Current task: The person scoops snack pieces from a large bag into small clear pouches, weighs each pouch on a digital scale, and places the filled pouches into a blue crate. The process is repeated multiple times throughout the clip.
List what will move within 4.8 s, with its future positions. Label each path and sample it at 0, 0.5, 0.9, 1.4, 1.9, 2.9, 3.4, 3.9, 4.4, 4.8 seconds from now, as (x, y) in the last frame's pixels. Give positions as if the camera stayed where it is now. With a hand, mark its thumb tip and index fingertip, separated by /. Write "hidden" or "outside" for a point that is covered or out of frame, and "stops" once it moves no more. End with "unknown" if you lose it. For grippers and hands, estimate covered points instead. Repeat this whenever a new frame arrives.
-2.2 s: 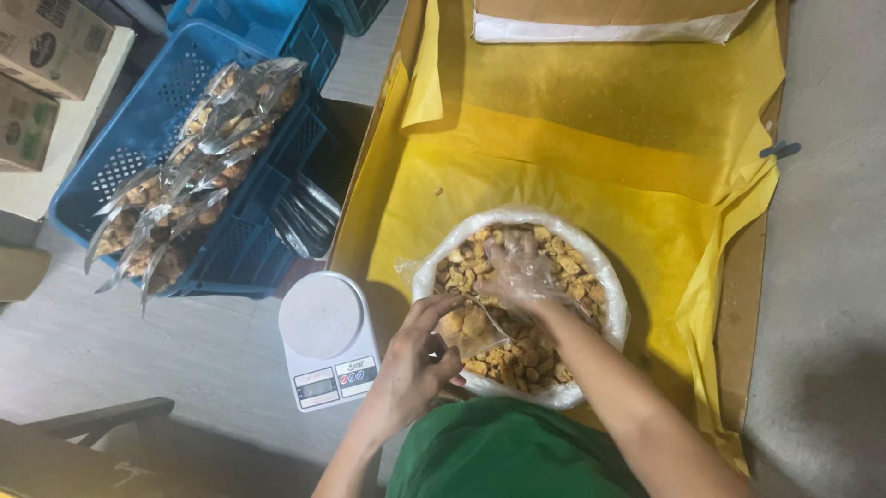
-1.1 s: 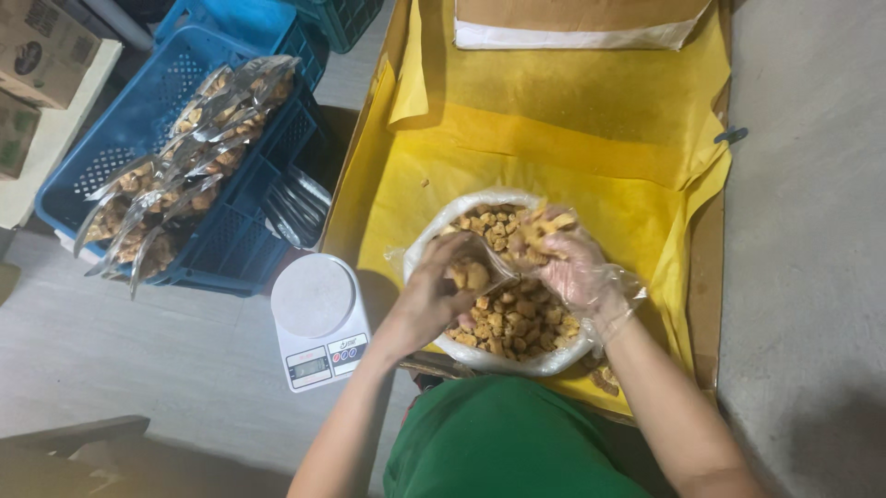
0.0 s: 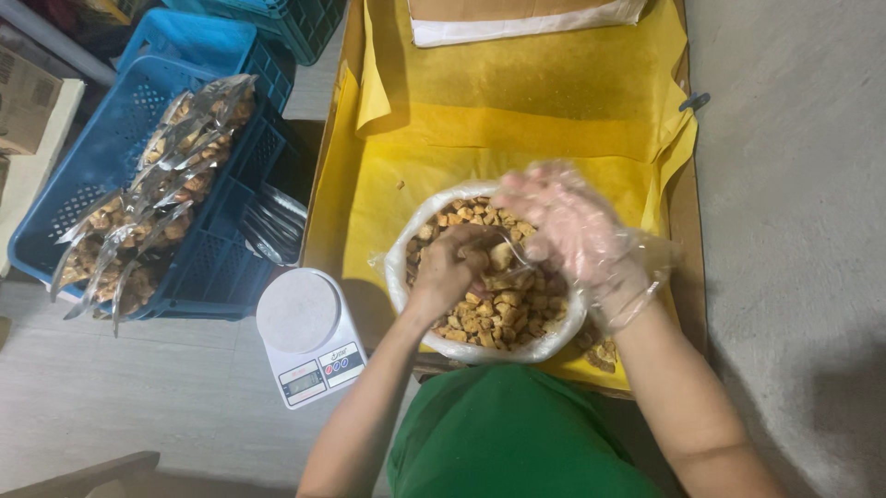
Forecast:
clear stand-up snack pouch: (496, 260) (445, 245) (431, 244) (443, 253) (497, 254) (463, 238) (456, 272) (435, 305) (452, 294) (441, 241)
handful of golden snack pieces: hidden hidden (472, 291) (523, 231) (516, 220) hidden hidden hidden hidden hidden
small snack crumb: (400, 183) (400, 183) (400, 183) (400, 183) (400, 183) (400, 183) (400, 183) (400, 183) (376, 182) hidden
left hand: (483, 261)/(496, 229) (433, 257)/(437, 213) (410, 264)/(417, 216) (431, 274)/(436, 213) (497, 272)/(488, 221) (436, 252)/(451, 202) (417, 298)/(437, 258) (411, 332)/(415, 300) (435, 309)/(446, 283) (423, 256)/(434, 206)
right hand: (558, 197)/(539, 178) (490, 324)/(479, 274) (491, 313)/(463, 276) (513, 240)/(513, 207) (536, 202)/(536, 167) (582, 235)/(568, 221) (560, 202)/(562, 197) (461, 194)/(465, 199) (389, 196)/(395, 197) (444, 191)/(446, 193)

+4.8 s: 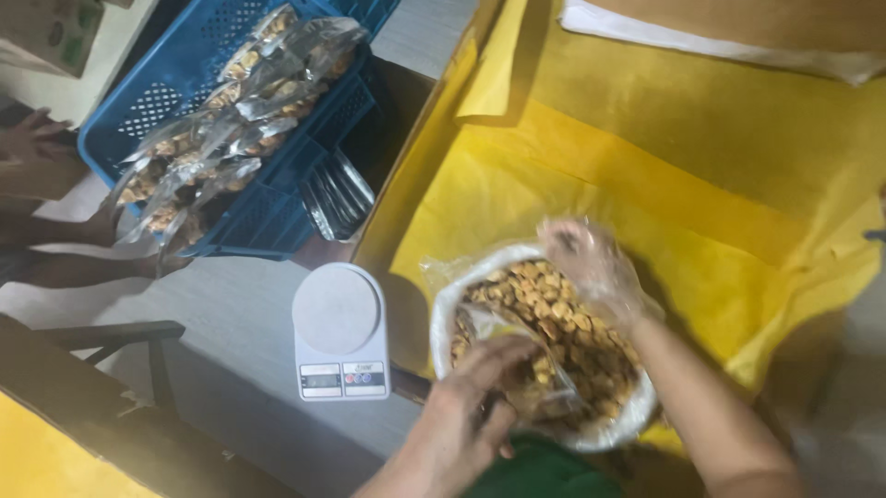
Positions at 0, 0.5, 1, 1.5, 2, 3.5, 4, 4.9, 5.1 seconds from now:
clear stand-up snack pouch: (527, 373) (469, 379) (315, 405) (509, 438) (519, 449) (252, 402) (304, 343) (678, 358) (685, 312)
left hand: (501, 387)/(532, 331) (433, 393)/(462, 341) (284, 429)/(303, 361) (474, 442)/(514, 387) (481, 435)/(518, 391) (220, 435)/(140, 364) (270, 318)/(266, 298) (735, 395)/(750, 352) (663, 420)/(662, 345)
right hand: (534, 246)/(536, 245) (575, 355)/(565, 337) (503, 338)/(504, 324) (602, 442)/(620, 420) (712, 416)/(719, 402) (560, 363)/(562, 348) (546, 361)/(549, 338) (694, 367)/(676, 338) (716, 382)/(688, 350)

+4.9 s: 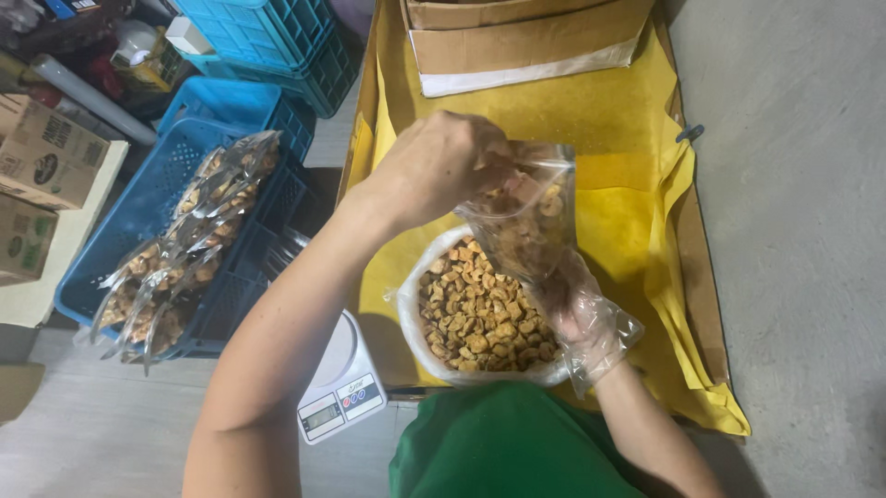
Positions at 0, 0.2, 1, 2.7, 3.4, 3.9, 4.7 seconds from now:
clear stand-up snack pouch: (523, 219) (539, 211) (499, 365) (456, 365) (127, 212) (178, 212) (211, 205)
left hand: (506, 176)/(507, 156) (477, 204)/(462, 167) (490, 299)/(473, 293) (326, 319)/(328, 313) (111, 227)/(128, 198) (172, 215)/(161, 193) (209, 226)/(185, 196)
right hand: (567, 250)/(549, 237) (580, 250)/(555, 237) (528, 304)/(510, 262) (523, 276)/(490, 254) (180, 193)/(141, 184) (174, 193)/(155, 189) (234, 196)/(211, 189)

